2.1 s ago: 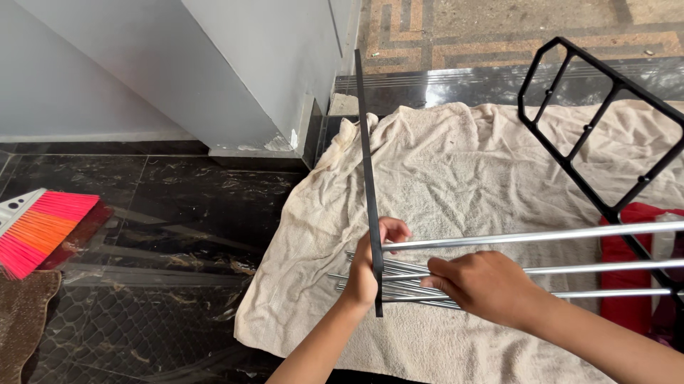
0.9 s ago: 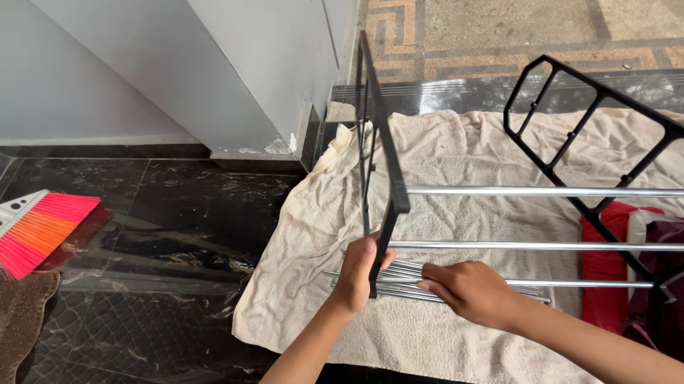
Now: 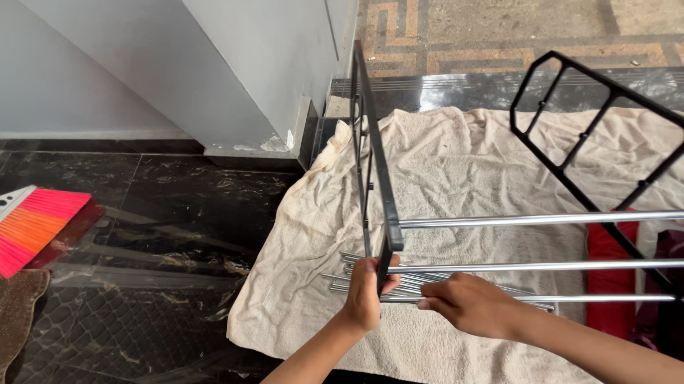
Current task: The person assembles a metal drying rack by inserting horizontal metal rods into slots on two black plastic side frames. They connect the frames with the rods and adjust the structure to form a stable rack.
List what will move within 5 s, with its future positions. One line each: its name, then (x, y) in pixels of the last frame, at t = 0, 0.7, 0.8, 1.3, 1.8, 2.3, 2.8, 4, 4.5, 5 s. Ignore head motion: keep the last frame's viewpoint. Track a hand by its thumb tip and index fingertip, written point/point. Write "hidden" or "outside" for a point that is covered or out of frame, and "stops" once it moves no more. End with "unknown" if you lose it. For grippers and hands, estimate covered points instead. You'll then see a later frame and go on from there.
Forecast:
rack with black side frames and metal crossbars: (502, 219) (475, 188) (457, 186) (404, 200) (384, 217) (388, 225) (384, 232) (377, 215) (377, 211) (381, 191)
left hand: (367, 264)/(392, 280) (315, 227)/(334, 226) (305, 220)/(323, 219) (277, 224)/(238, 217) (432, 262)/(433, 241) (444, 270)/(453, 260) (453, 270)/(462, 259) (448, 261)/(452, 260) (442, 259)/(451, 258) (444, 272)/(456, 268)
right hand: (418, 303)/(435, 310) (637, 236)/(677, 213) outside (570, 222)/(553, 212) (489, 284)/(491, 262) (512, 287)/(514, 268) (509, 289)/(515, 265) (509, 280)/(523, 278) (500, 278)/(521, 282) (499, 280)/(526, 300)

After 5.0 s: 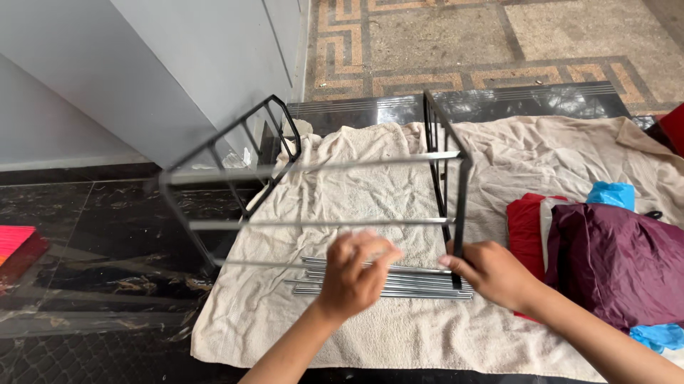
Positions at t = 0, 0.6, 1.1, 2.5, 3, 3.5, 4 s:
rack with black side frames and metal crossbars: (337, 192) (335, 189) (334, 208) (389, 194) (394, 166) (394, 191) (396, 189)
left hand: (393, 256)/(401, 249) (390, 260)/(394, 260) (386, 288)/(397, 285) (271, 214)/(273, 199) (286, 217)/(284, 212) (301, 232)/(300, 223) (301, 240)/(300, 230)
right hand: (441, 262)/(467, 278) (448, 246)/(478, 261) (441, 251)/(454, 252) (514, 207)/(511, 183) (499, 214)/(505, 212) (484, 244)/(485, 245) (488, 238)/(494, 235)

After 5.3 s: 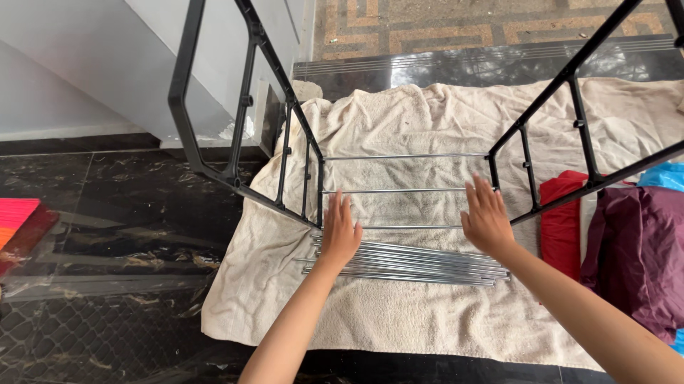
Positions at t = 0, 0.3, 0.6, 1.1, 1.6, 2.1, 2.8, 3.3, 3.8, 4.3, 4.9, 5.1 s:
rack with black side frames and metal crossbars: (406, 176) (406, 180) (403, 178) (420, 183) (423, 186) (421, 185) (420, 197) (422, 180) (431, 193) stops
left hand: (359, 223)/(347, 196) (346, 206)/(319, 187) (338, 208)/(317, 185) (344, 215)/(330, 181) (374, 195)/(356, 168) (375, 186)/(356, 155) (364, 194)/(353, 167) (399, 207)/(385, 175) (406, 223)/(391, 190) (371, 277)/(378, 264) (362, 293)/(368, 282) (357, 288)/(359, 282)
right hand: (461, 210)/(469, 179) (461, 207)/(479, 182) (474, 218)/(477, 182) (500, 223)/(511, 191) (469, 198)/(476, 171) (457, 187)/(471, 157) (464, 201)/(477, 173) (449, 207)/(463, 181) (458, 225)/(472, 194) (464, 285)/(451, 259) (449, 303)/(450, 290) (450, 304)/(447, 287)

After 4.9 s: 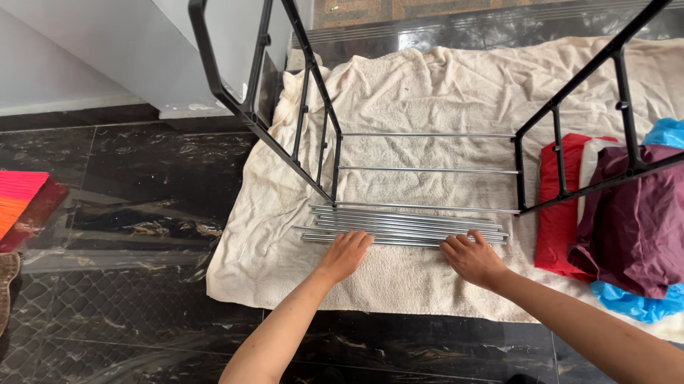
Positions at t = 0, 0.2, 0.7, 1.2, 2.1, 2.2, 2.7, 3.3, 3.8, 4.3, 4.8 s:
silver metal rod: (404, 243) (403, 244) (413, 257) (438, 255) (439, 220) (439, 220) (440, 217) (440, 218) (444, 206) stops
left hand: (363, 251)/(368, 240) (357, 246)/(359, 240) (374, 261)/(378, 256) (396, 252)/(398, 247) (324, 195)/(317, 179) (324, 195)/(319, 179) (320, 197)/(320, 182) (318, 193)/(318, 180) (305, 181)/(312, 174) (313, 139)/(320, 136) (327, 135)/(334, 130)
right hand: (447, 259)/(448, 248) (448, 260)/(446, 245) (428, 265)/(426, 248) (412, 260)/(410, 249) (410, 215)/(414, 215) (409, 215)/(413, 215) (409, 214)/(414, 216) (408, 213)/(413, 216) (408, 205)/(415, 205) (405, 203)/(414, 199) (405, 203)/(411, 199)

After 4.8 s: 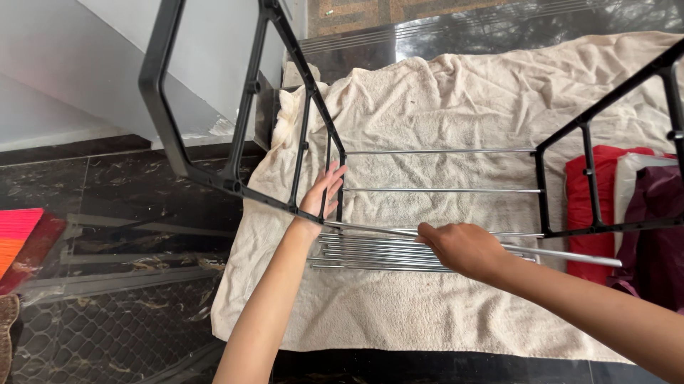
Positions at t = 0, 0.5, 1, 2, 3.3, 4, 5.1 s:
rack with black side frames and metal crossbars: (441, 176) (435, 174) (438, 172) (424, 178) (444, 186) (445, 184) (447, 180)
silver metal rod: (466, 241) (445, 259) (464, 246) (438, 236) (447, 235) (447, 230) (450, 227)
left hand: (330, 171)/(337, 160) (329, 172)/(336, 162) (324, 172)/(332, 161) (299, 228)/(304, 223) (546, 237)/(571, 231) (535, 230)/(570, 221) (540, 226)/(573, 217)
right hand: (421, 242)/(428, 236) (410, 249)/(431, 265) (419, 245)/(420, 242) (396, 237)/(393, 221) (599, 231)/(589, 215) (606, 225)/(604, 209) (606, 222)/(596, 205)

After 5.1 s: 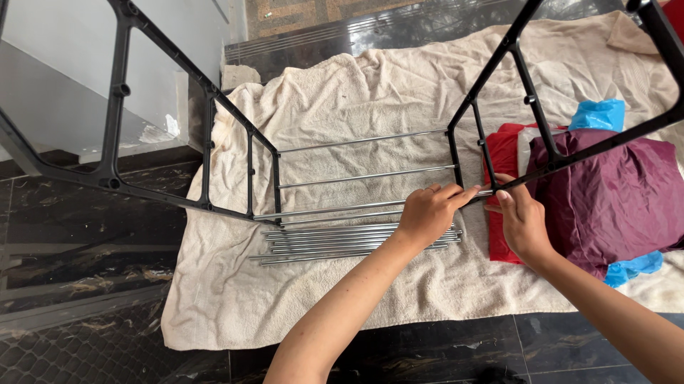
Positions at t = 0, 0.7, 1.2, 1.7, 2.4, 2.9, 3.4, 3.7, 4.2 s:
silver metal rod: hidden hidden hidden hidden (354, 260) (358, 266) (387, 257) (397, 213) (386, 201)
left hand: (452, 198)/(476, 187) (465, 198)/(447, 201) (462, 193)/(443, 199) (461, 194)/(445, 198) (326, 270)/(334, 259) (313, 274)/(327, 267) (328, 256)/(334, 249) (290, 211)/(272, 185) (268, 193)/(251, 159)
right hand: (501, 189)/(495, 176) (496, 138)/(474, 163) (480, 133)/(482, 164) (490, 139)/(472, 158) (424, 259)/(426, 255) (400, 270)/(381, 257) (398, 258)/(388, 249) (390, 216)/(394, 210) (372, 202)/(374, 197)

